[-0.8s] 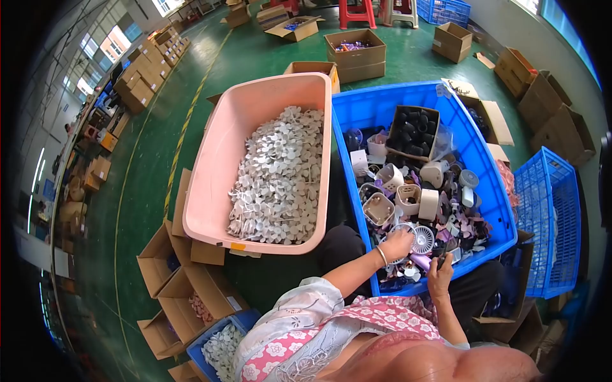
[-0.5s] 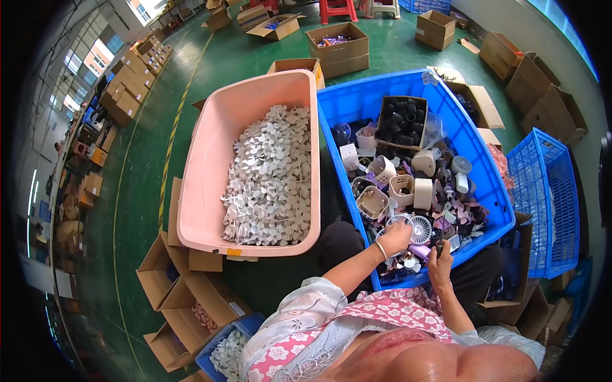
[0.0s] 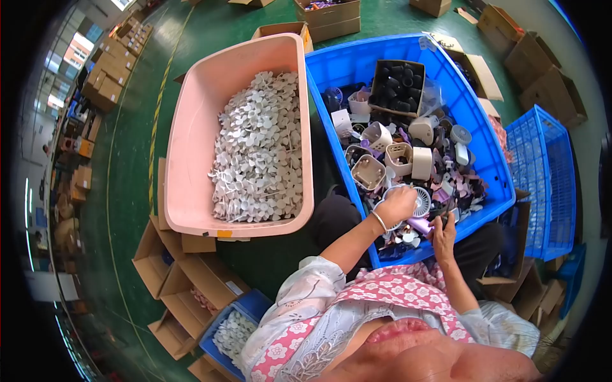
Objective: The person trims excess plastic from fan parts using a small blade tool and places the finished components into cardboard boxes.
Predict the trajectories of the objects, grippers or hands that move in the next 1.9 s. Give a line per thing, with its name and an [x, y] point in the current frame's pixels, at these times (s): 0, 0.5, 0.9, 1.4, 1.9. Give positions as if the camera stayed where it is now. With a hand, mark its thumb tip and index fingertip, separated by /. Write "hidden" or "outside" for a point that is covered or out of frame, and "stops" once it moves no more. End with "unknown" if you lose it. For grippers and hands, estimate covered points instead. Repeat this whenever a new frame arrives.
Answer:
small dark blade tool: [445, 219] [441, 222] [436, 220] [436, 220] [432, 221]
left hand: [414, 206]/[408, 202] [405, 190]/[401, 183] [406, 203]/[402, 195] [405, 231]/[402, 226] [404, 247]/[402, 241]
right hand: [438, 217]/[439, 220] [435, 220]/[439, 217] [432, 219]/[436, 219] [431, 219]/[436, 217] [426, 222]/[433, 215]

